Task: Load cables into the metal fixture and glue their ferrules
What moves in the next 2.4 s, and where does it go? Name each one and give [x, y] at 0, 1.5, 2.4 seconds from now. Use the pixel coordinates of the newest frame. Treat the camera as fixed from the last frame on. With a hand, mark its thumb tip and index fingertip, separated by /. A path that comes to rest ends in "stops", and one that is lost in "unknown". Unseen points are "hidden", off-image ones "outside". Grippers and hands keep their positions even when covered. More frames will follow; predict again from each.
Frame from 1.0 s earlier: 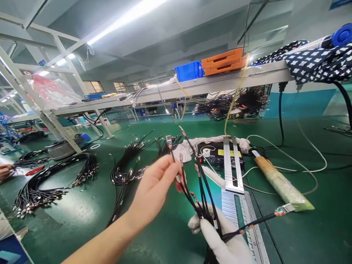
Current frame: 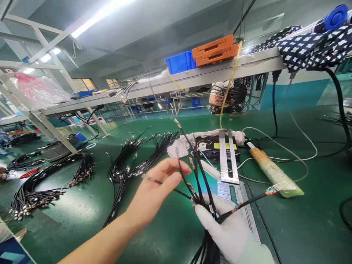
bundle of black cables: [209, 213] [204, 225] [194, 218]
left hand: [180, 173]/[185, 172] [177, 146]/[178, 162] [190, 155]/[194, 169]
right hand: [197, 204]/[191, 199] [207, 197]/[200, 207] [206, 200]/[201, 204]

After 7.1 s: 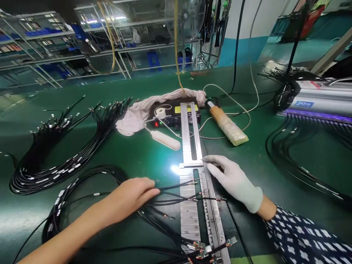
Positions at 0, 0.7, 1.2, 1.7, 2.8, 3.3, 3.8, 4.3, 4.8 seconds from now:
black cable with ferrule: hidden hidden hidden hidden [174, 172] [175, 172] [164, 175] stops
black cable with ferrule: hidden hidden hidden hidden hidden hidden [169, 192] [170, 178] [173, 177]
left hand: [159, 191]/[151, 197] [176, 175]/[178, 177] [175, 177]/[183, 176] [170, 179]/[185, 176] [181, 182]/[186, 178] [180, 184]/[189, 179] [171, 198]/[179, 193] [177, 186]/[186, 183] [180, 186]/[188, 185]
right hand: [209, 165]/[203, 162] [217, 170]/[212, 163] [216, 171]/[211, 164] [215, 171]/[209, 167] [216, 174]/[211, 170] [219, 179]/[205, 174] [216, 211]/[202, 200] [223, 180]/[216, 180] [221, 179]/[215, 180]

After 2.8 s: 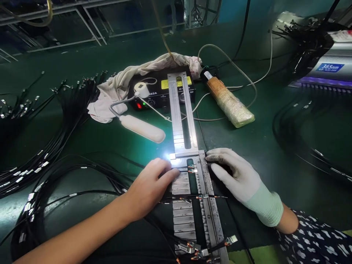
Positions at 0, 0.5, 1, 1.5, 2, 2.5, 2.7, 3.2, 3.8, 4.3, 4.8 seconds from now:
black cable with ferrule: [159, 170] [162, 169] [147, 175] stops
black cable with ferrule: hidden hidden [156, 194] [155, 178] [158, 177] [147, 175] stops
black cable with ferrule: hidden hidden hidden hidden hidden [166, 194] [166, 195] [158, 181] [159, 180] [157, 180] [170, 179]
left hand: [171, 177]/[178, 173] [170, 179]/[181, 173] [160, 198]/[169, 191] [166, 183]/[178, 179] [170, 183]/[180, 180] [173, 201]/[186, 189] [184, 203]/[190, 207] [164, 191]/[169, 190] [164, 191]/[178, 184] [160, 199]/[173, 188] [160, 196]/[162, 198]
right hand: [213, 165]/[207, 161] [217, 171]/[200, 166] [214, 213]/[197, 202] [222, 174]/[213, 174] [220, 173]/[212, 174] [220, 172]/[212, 173] [221, 173]/[212, 173] [220, 173]/[212, 173] [220, 173]/[212, 173] [219, 174]/[212, 174] [217, 176]/[210, 177]

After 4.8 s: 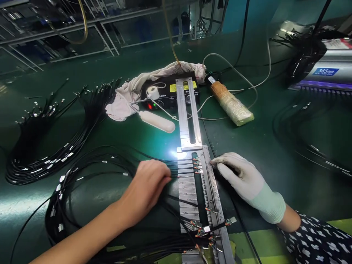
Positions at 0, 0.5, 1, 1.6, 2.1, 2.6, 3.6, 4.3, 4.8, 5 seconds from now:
black cable with ferrule: [159, 178] [172, 174] [176, 171] [175, 169] [171, 178] [168, 164] stops
black cable with ferrule: hidden hidden hidden hidden hidden [155, 190] [156, 177] [159, 170] stops
left hand: [168, 180]/[170, 182] [184, 183]/[192, 179] [183, 184]/[194, 178] [177, 184]/[193, 176] [189, 180]/[199, 172] [154, 191]/[152, 189] [168, 183]/[176, 180] [164, 178]/[174, 172] [165, 176]/[176, 170] [162, 178]/[177, 170]
right hand: [219, 165]/[213, 167] [219, 165]/[212, 166] [218, 165]/[211, 166] [217, 164]/[212, 165] [208, 171]/[207, 159] [202, 156]/[198, 153] [213, 149]/[209, 148] stops

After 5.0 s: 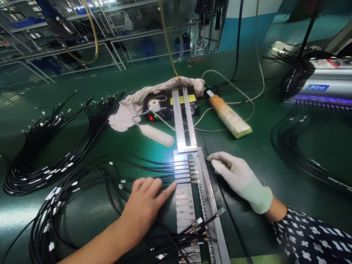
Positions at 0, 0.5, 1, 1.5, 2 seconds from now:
black cable with ferrule: [158, 185] [171, 184] stops
black cable with ferrule: hidden [157, 235] [159, 192] [161, 190] [161, 188]
left hand: [161, 192]/[177, 183] [161, 233]/[168, 237] [163, 197]/[176, 190] [162, 192]/[182, 187] [166, 194]/[180, 187]
right hand: [214, 161]/[208, 161] [215, 175]/[209, 174] [215, 173]/[208, 174] stops

